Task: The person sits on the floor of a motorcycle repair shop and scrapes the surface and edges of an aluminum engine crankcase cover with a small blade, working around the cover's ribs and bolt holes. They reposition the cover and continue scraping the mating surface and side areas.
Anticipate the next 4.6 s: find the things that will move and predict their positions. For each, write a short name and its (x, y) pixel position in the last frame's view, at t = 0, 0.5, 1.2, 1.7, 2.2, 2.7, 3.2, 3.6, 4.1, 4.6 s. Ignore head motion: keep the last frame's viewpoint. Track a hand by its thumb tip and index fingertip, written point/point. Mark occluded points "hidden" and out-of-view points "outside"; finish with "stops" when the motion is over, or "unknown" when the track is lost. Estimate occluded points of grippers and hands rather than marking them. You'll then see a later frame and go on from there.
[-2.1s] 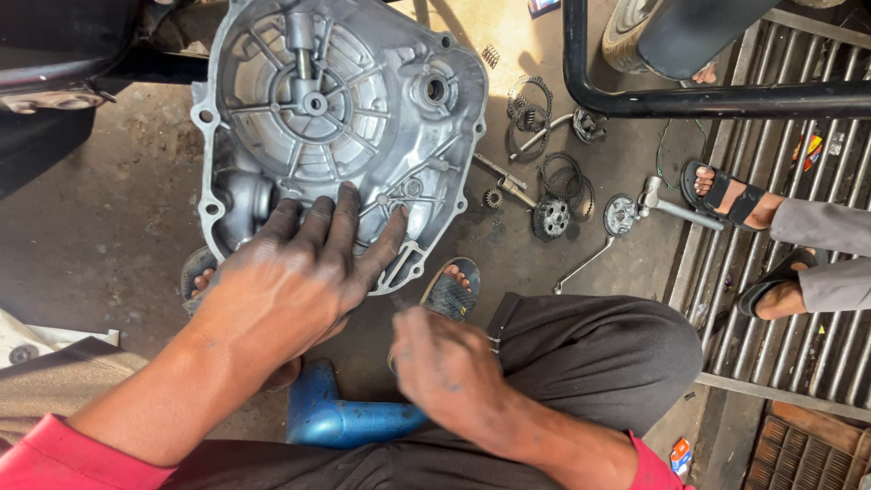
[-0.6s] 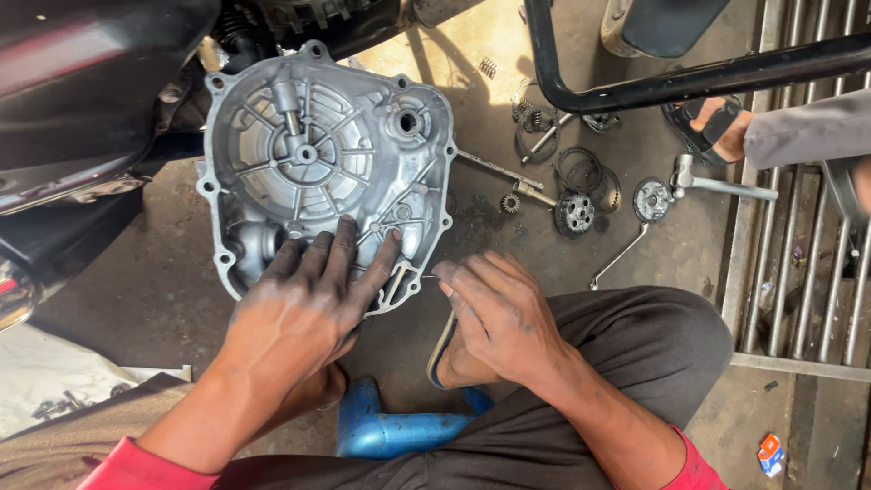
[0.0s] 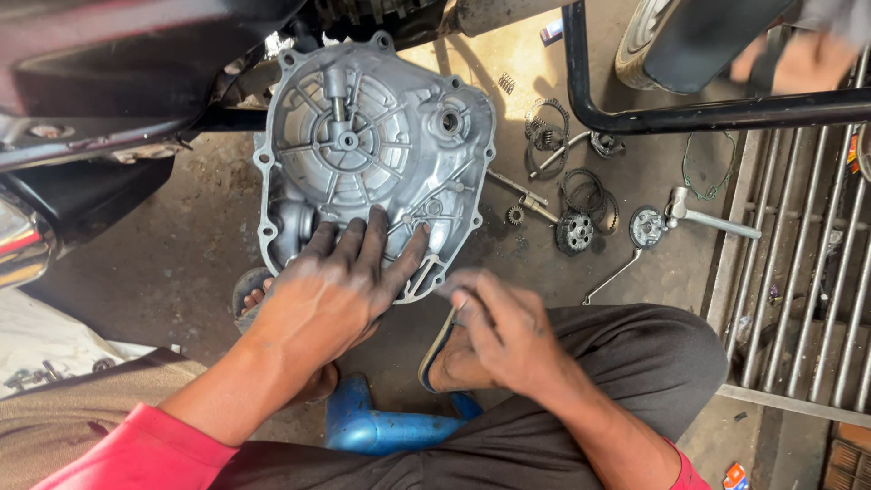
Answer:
aluminum crankcase cover: (373, 166) (367, 165) (363, 164) (427, 157) (421, 135) (358, 169) (364, 166) (366, 165) (414, 148) (405, 129)
small flat metal scraper blade: (448, 290) (420, 336) (419, 337) hidden hidden hidden hidden (448, 262) hidden hidden
left hand: (371, 289)/(420, 222) (377, 284)/(416, 222) (370, 285)/(418, 221) (411, 281)/(412, 260) (415, 262)/(456, 187) (358, 307)/(415, 215) (362, 302)/(418, 218) (367, 298)/(422, 215) (401, 270)/(428, 218) (387, 210)/(426, 178)
right hand: (460, 298)/(453, 287) (426, 318)/(418, 327) (422, 321)/(417, 329) (440, 293)/(431, 270) unknown

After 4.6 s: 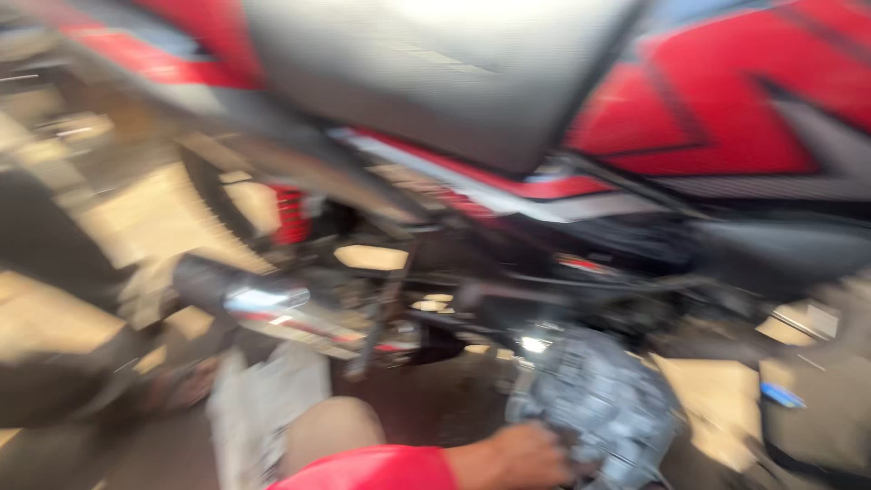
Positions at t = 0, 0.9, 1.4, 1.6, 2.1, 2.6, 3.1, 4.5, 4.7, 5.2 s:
aluminum crankcase cover: (599, 406) (562, 406) (563, 405) (563, 406) (559, 410) (562, 408) (562, 410) (568, 409) (567, 409) (561, 406)
small flat metal scraper blade: hidden hidden hidden hidden (615, 488) (623, 489) (629, 487) hidden (682, 484) (673, 461)
left hand: (560, 465)/(605, 455) (550, 466)/(587, 451) (550, 462)/(587, 449) (554, 468)/(589, 451) outside/(582, 451) outside/(583, 452) outside/(586, 450) outside/(591, 459) outside/(590, 458) outside/(584, 461)

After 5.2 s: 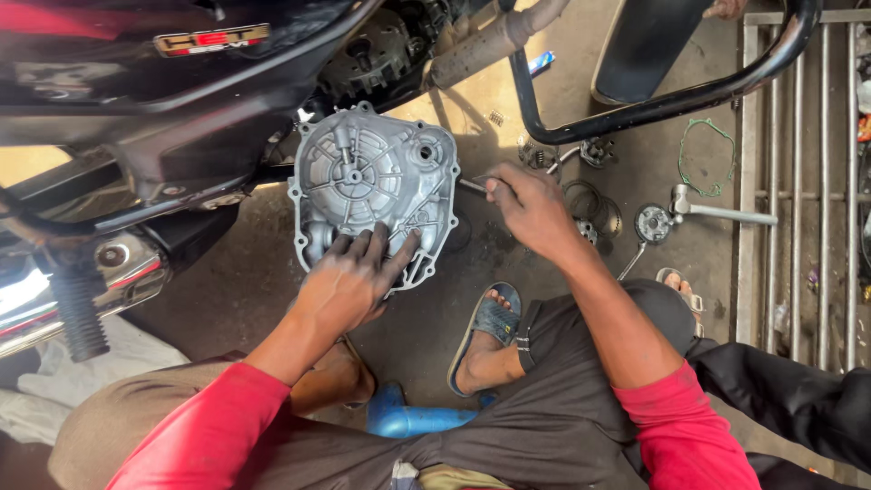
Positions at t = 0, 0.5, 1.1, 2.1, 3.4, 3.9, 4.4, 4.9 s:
aluminum crankcase cover: (374, 195) (365, 199) (347, 196) (344, 195) (336, 194) (343, 193) stops
small flat metal scraper blade: (476, 185) (459, 175) (452, 175) (450, 171) (448, 163) (445, 164) (447, 162) (451, 171)
left hand: (380, 304)/(413, 230) (373, 310)/(410, 234) (363, 319)/(401, 238) (367, 313)/(401, 237) (357, 320)/(396, 239) (372, 307)/(400, 238) (369, 312)/(403, 237) (365, 317)/(404, 237)
right hand: (489, 175)/(487, 174) (465, 169)/(467, 166) (457, 167)/(465, 167) (458, 171)/(463, 172) (455, 177)/(459, 171) (460, 182)/(456, 164) (463, 180)/(458, 160) (465, 175)/(458, 156)

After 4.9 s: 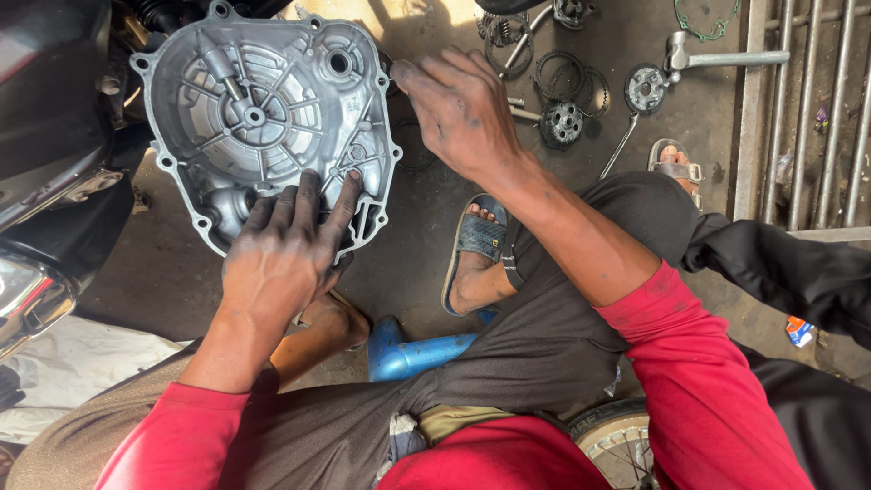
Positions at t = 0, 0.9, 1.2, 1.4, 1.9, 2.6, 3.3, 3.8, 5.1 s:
aluminum crankcase cover: (272, 131) (272, 131) (279, 132) (291, 137) (303, 140) (289, 142) (290, 139) stops
small flat metal scraper blade: (391, 76) (396, 88) (397, 87) (398, 86) (399, 85) (396, 95) hidden hidden (394, 49)
right hand: (410, 78)/(395, 52) (416, 96)/(413, 82) (416, 101)/(412, 83) (416, 106)/(413, 94) (418, 99)/(411, 86) (413, 103)/(410, 92) (405, 93)/(401, 81) (415, 109)/(402, 93) (404, 43)/(390, 36)

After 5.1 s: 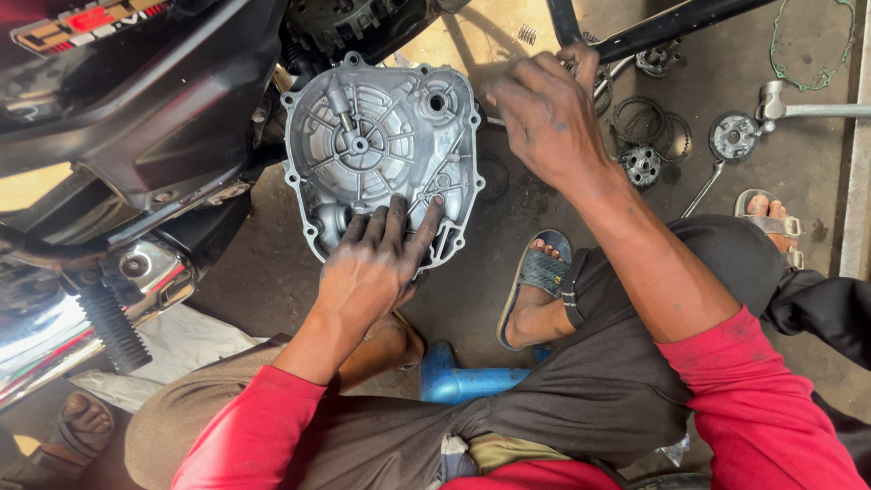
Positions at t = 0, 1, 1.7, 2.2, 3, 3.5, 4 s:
aluminum crankcase cover: (381, 163) (383, 163) (398, 160) (397, 161) (404, 159) (397, 161) (391, 162)
small flat metal scraper blade: (482, 93) (485, 79) hidden hidden (484, 199) (465, 209) (458, 208)
left hand: (409, 285)/(435, 198) (411, 289)/(438, 199) (422, 265)/(445, 193) (422, 252)/(445, 192) (429, 261)/(448, 192) (423, 281)/(443, 198) (417, 289)/(441, 202)
right hand: (491, 87)/(479, 81) (509, 89)/(497, 81) (490, 241)/(500, 238) (498, 238)/(499, 236) (511, 209)/(480, 200) (475, 217)/(449, 207) (462, 219)/(444, 211)

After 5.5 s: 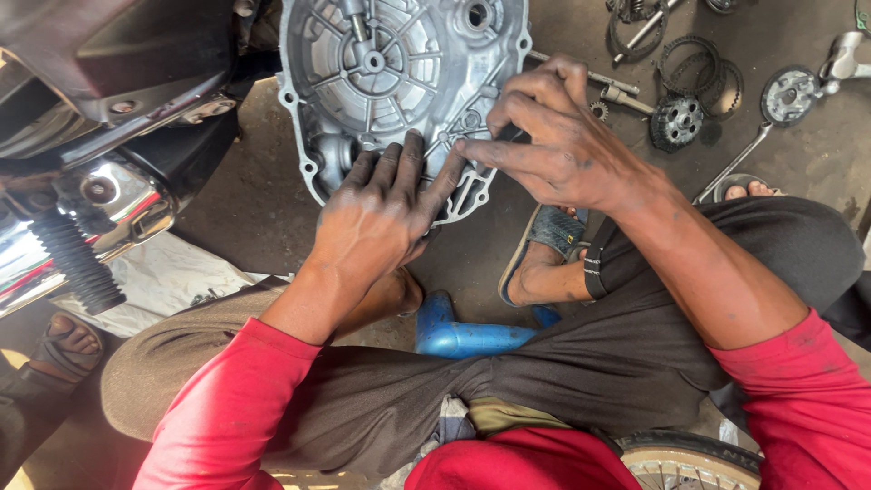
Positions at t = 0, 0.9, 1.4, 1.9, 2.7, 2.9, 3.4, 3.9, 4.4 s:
aluminum crankcase cover: (401, 90) (447, 62) (428, 51) (455, 46) (443, 48) (442, 50) (441, 46) (442, 47) (438, 56)
small flat metal scraper blade: (479, 161) hidden hidden hidden (524, 84) (512, 92) (496, 106) (492, 103) (504, 84)
left hand: (420, 235)/(459, 142) (466, 156)/(509, 91) (473, 164)/(503, 91) (462, 177)/(496, 94) (461, 138)/(504, 108) (468, 157)/(498, 114) (453, 166)/(489, 116) (453, 170)/(487, 116) (452, 179)/(485, 108)
right hand: (491, 164)/(466, 160) (472, 146)/(434, 130) unknown

